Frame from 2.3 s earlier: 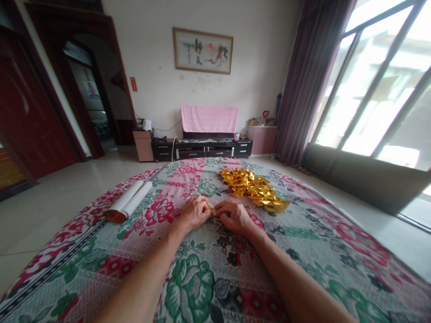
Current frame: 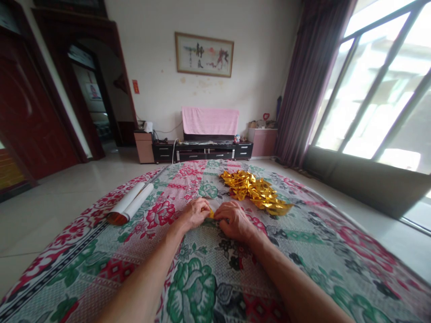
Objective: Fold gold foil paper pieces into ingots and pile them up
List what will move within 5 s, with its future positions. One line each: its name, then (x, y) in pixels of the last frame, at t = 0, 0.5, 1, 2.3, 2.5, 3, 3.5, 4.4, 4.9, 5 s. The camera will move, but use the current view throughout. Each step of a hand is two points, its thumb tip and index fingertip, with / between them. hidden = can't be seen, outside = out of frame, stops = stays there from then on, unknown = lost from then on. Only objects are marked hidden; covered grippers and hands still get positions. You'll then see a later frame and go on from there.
right hand: (223, 222)/(214, 224) (223, 222)/(215, 225) (224, 222)/(214, 224) (222, 212)/(218, 216) (223, 212)/(219, 217) (228, 205)/(228, 199) (226, 207)/(224, 197) (227, 213)/(219, 214) stops

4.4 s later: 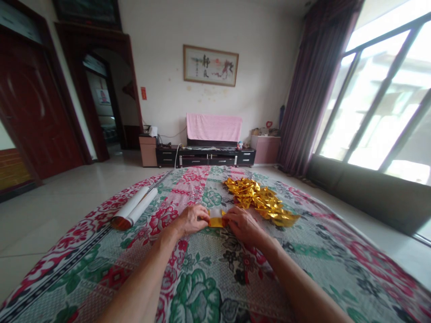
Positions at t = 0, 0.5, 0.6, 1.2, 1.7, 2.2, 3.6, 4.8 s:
left hand: (206, 223)/(211, 224) (208, 217)/(210, 223) (208, 215)/(210, 222) (205, 212)/(210, 207) (205, 211)/(211, 207) (205, 211)/(210, 204) (209, 205)/(212, 208) (208, 209)/(212, 204)
right hand: (231, 222)/(223, 223) (228, 223)/(222, 222) (228, 221)/(222, 221) (228, 214)/(226, 217) (228, 213)/(225, 216) (227, 212)/(225, 212) (231, 208)/(227, 212) (230, 210)/(224, 209)

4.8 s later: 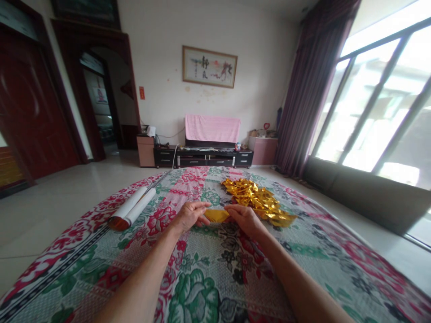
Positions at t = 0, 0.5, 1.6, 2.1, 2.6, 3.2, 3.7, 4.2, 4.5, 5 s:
left hand: (207, 209)/(211, 205) (209, 207)/(212, 203) (212, 203)/(215, 199) (212, 209)/(214, 208) (213, 208)/(215, 210) (207, 212)/(214, 207) (212, 213)/(218, 210) (216, 212)/(222, 210) (216, 212)/(220, 212) (208, 209)/(210, 212)
right hand: (229, 210)/(223, 209) (228, 211)/(223, 211) (229, 206)/(223, 208) (227, 208)/(222, 211) (226, 208)/(222, 213) (226, 211)/(222, 215) stops

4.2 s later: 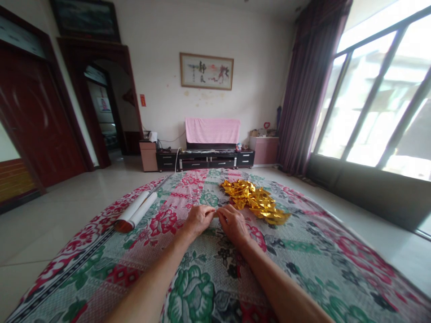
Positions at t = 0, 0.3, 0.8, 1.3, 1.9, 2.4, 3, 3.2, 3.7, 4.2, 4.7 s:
left hand: (213, 212)/(218, 211) (213, 213)/(217, 213) (205, 210)/(207, 213) (205, 201)/(206, 201) (210, 205)/(211, 206) (211, 209)/(212, 207) (212, 212)/(214, 209) (213, 214)/(216, 210) (211, 216)/(216, 210) (212, 214)/(217, 209) (209, 215)/(215, 206)
right hand: (220, 213)/(216, 215) (219, 213)/(216, 218) (221, 212)/(218, 217) (226, 208)/(221, 209) (225, 208)/(222, 205) (226, 210)/(221, 208) stops

